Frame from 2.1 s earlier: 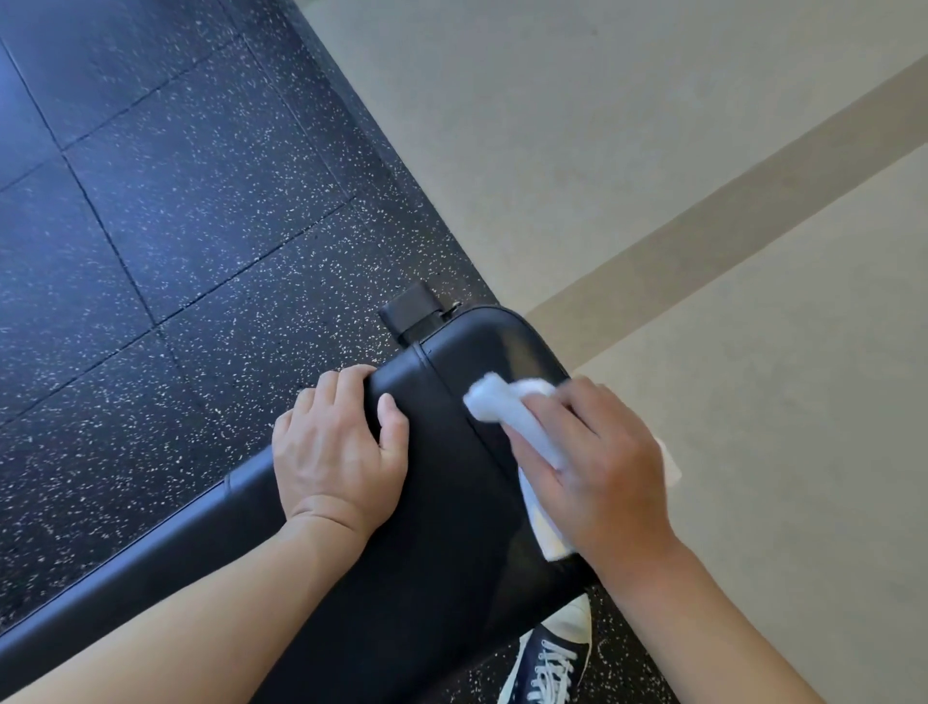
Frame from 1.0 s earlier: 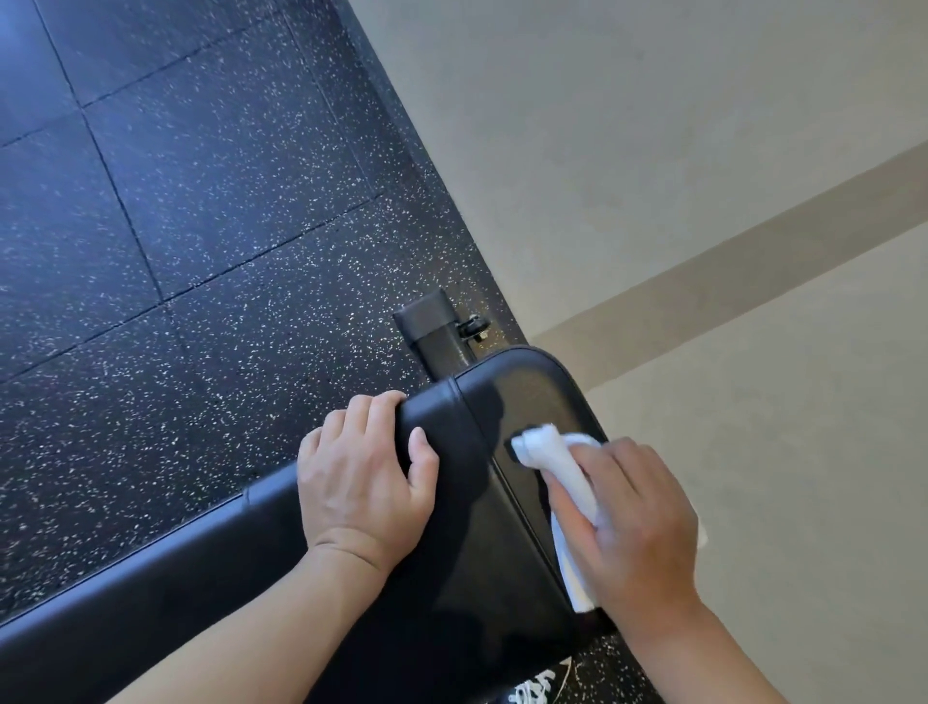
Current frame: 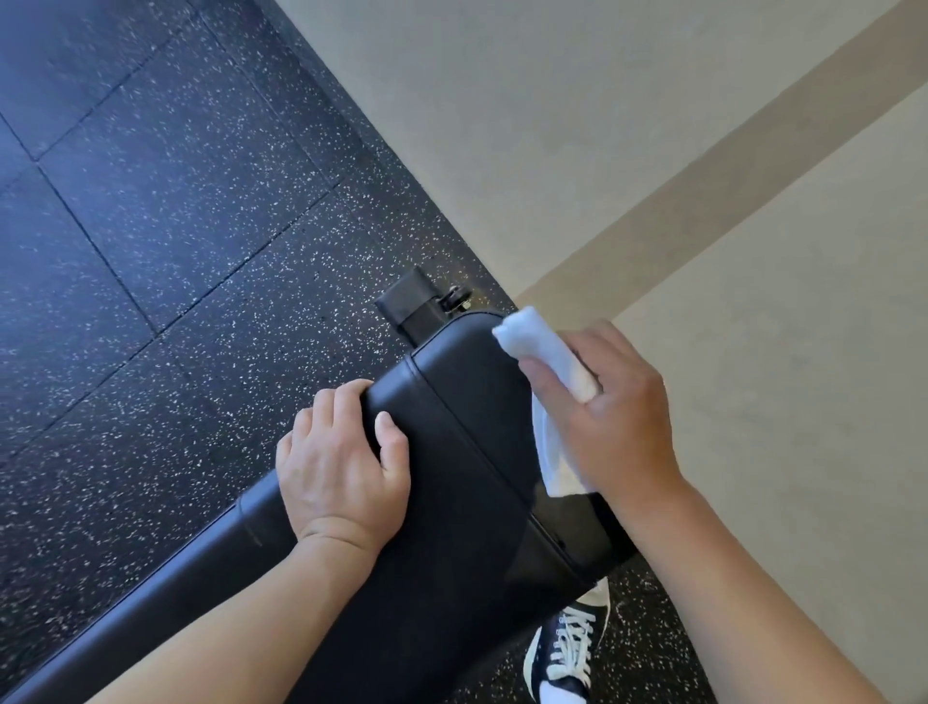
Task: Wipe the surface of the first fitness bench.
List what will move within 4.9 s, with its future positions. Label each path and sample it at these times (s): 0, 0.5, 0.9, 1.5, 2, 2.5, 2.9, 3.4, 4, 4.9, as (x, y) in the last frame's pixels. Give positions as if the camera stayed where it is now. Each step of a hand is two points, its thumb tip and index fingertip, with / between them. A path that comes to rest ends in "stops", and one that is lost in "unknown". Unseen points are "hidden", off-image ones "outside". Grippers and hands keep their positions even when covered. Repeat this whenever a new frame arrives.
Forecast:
white cleaning cloth: (555, 395) (443, 351) (471, 325) (479, 322) (538, 353) (595, 416) (579, 397) (625, 454) (637, 542) (592, 581)
right hand: (530, 360)/(538, 359) (378, 327)/(421, 337) (427, 293)/(477, 308) (438, 284)/(478, 308) (525, 324)/(558, 359) (580, 375)/(611, 417) (570, 353)/(603, 400) (628, 410)/(638, 457) (669, 525)/(647, 564) (620, 564)/(638, 539)

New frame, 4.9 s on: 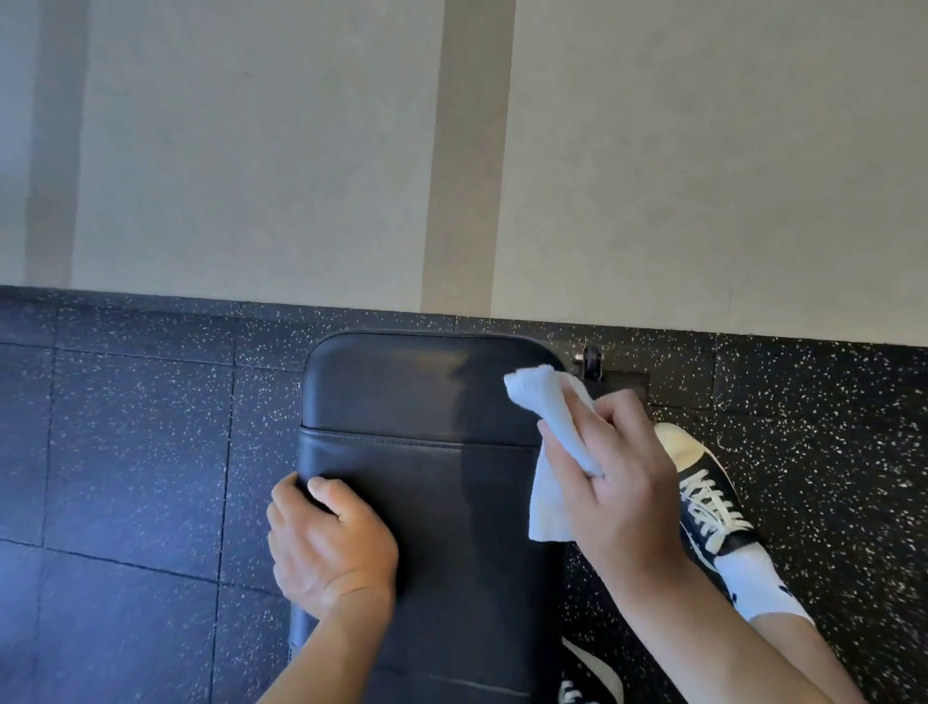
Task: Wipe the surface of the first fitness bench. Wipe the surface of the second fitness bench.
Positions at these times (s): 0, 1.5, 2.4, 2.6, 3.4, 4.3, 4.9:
white cleaning cloth: (558, 447) (401, 423) (347, 487) (280, 566) hidden hidden hidden
left hand: (312, 483)/(304, 477) (324, 484)/(314, 480) (295, 552)/(282, 527) outside/(224, 653) unknown
right hand: (566, 416)/(560, 385) (351, 403)/(399, 401) (273, 437)/(359, 452) (151, 481)/(294, 494) unknown

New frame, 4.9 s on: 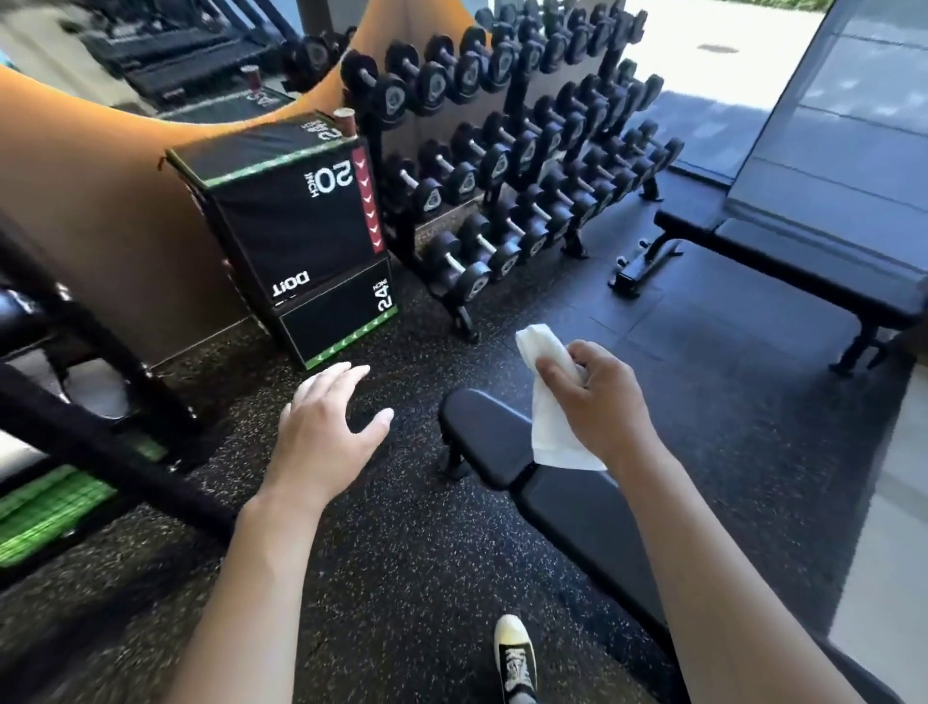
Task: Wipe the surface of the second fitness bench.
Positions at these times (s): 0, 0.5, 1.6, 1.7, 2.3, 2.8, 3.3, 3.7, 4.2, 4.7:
white cleaning cloth: (555, 398) (509, 317) (346, 211) (337, 203) (343, 167) (451, 137) (538, 136) (576, 115) (634, 119) (711, 112)
left hand: (388, 409)/(366, 366) (372, 355)/(339, 323) (236, 215)/(227, 187) (227, 207)/(217, 180) (255, 160)/(248, 139) (387, 116)/(387, 99) (488, 110)/(495, 97) (539, 96)/(549, 86) (606, 99)/(617, 92) (668, 96)/(676, 89)
right hand: (546, 361)/(559, 381) (498, 284)/(510, 302) (334, 183)/(353, 202) (326, 178)/(342, 195) (334, 145)/(350, 161) (451, 119)/(457, 131) (542, 119)/(542, 133) (585, 101)/(584, 115) (642, 108)/(640, 116) (718, 100)/(715, 111)

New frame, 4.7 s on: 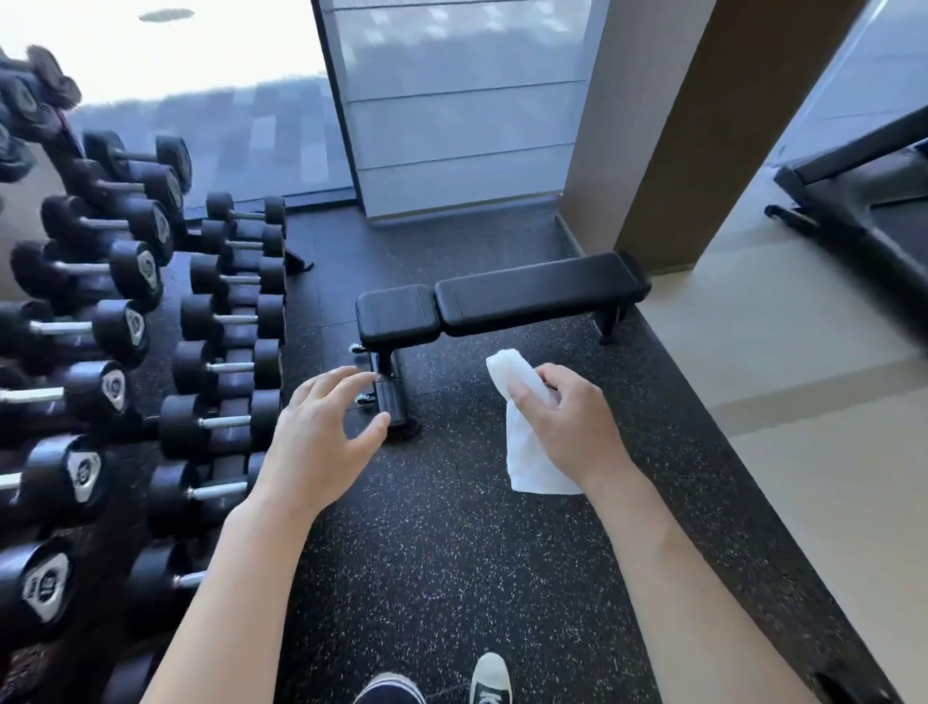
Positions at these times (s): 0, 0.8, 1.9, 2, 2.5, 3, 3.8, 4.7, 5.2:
white cleaning cloth: (532, 422) (375, 222) (383, 208) (378, 217) (362, 273) (368, 299) (367, 300) (374, 320) (363, 313)
left hand: (383, 414)/(374, 371) (277, 232)/(269, 210) (309, 220)/(298, 204) (307, 236)/(298, 218) (315, 289)/(312, 275) (353, 327)/(346, 312) (372, 345)/(355, 326) stops
right hand: (517, 383)/(534, 410) (358, 195)/(379, 214) (377, 199)/(380, 201) (371, 208)/(374, 211) (356, 266)/(360, 268) (360, 293)/(363, 294) (361, 298)/(365, 297) (369, 319)/(369, 315) (355, 310)/(358, 309)

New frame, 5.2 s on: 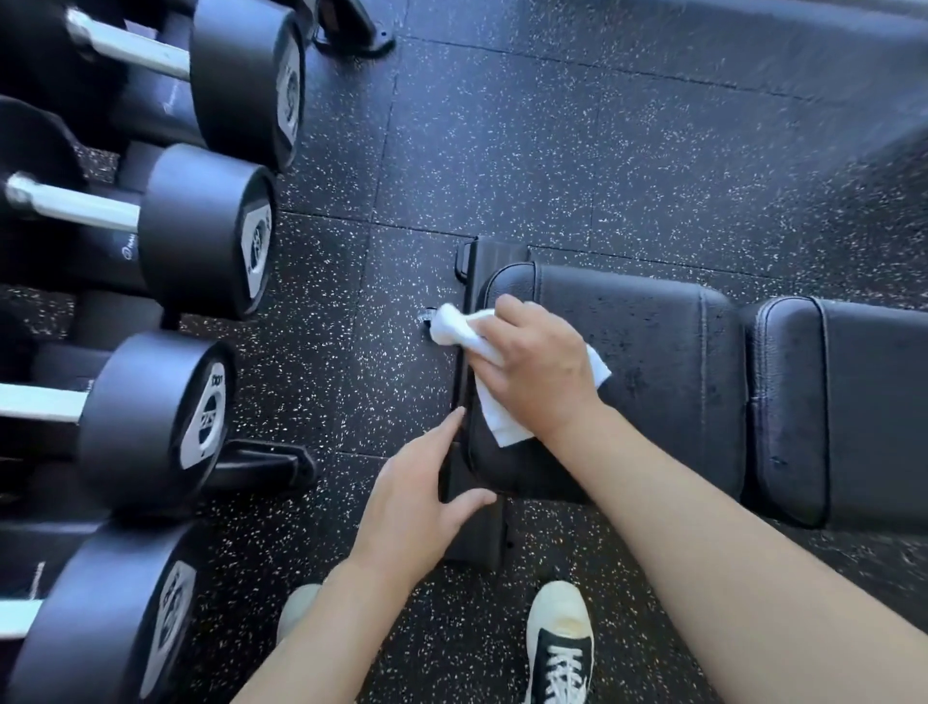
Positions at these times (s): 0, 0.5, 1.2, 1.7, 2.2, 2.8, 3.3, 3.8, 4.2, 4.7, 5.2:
white cleaning cloth: (505, 369) (590, 489) (597, 459) (598, 323) (594, 278) (656, 318) (620, 288) (547, 281) (642, 398) (658, 324) (639, 461)
left hand: (491, 489)/(455, 401) (489, 385)/(491, 326) (521, 345)/(502, 290) (521, 344)/(498, 292) (523, 343)/(499, 291) (523, 343)/(500, 289) (524, 342)/(500, 290) (525, 343)/(497, 291) (522, 343)/(500, 291) (519, 345)/(500, 292) (538, 371)/(562, 324)
right hand: (479, 346)/(493, 345) (562, 449)/(583, 469) (567, 411)/(595, 449) (575, 274)/(595, 306) (561, 230)/(588, 257) (628, 267)/(659, 299) (590, 246)/(615, 266) (515, 239)/(538, 257) (622, 350)/(638, 378) (643, 272)/(658, 300) (617, 405)/(631, 427)

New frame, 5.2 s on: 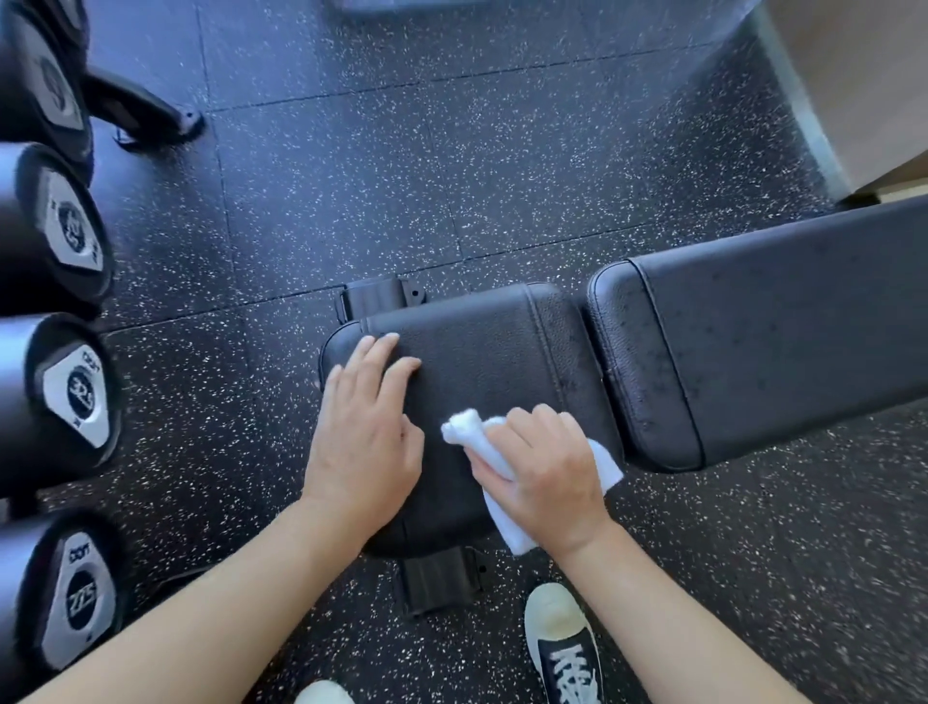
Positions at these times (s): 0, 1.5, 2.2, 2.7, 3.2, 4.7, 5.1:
white cleaning cloth: (516, 476) (561, 422) (549, 344) (456, 307) (533, 274) (490, 293) (334, 388)
left hand: (395, 424)/(403, 369) (453, 363)/(449, 309) (455, 370)/(449, 315) (443, 363)/(418, 326) (450, 377)/(418, 332) (452, 392)/(429, 338) (429, 504)/(419, 454)
right hand: (479, 429)/(501, 444) (531, 377)/(546, 396) (511, 307)/(539, 331) (395, 293)/(435, 290) (473, 264)/(513, 272) (437, 277)/(482, 282) (294, 415)/(322, 397)

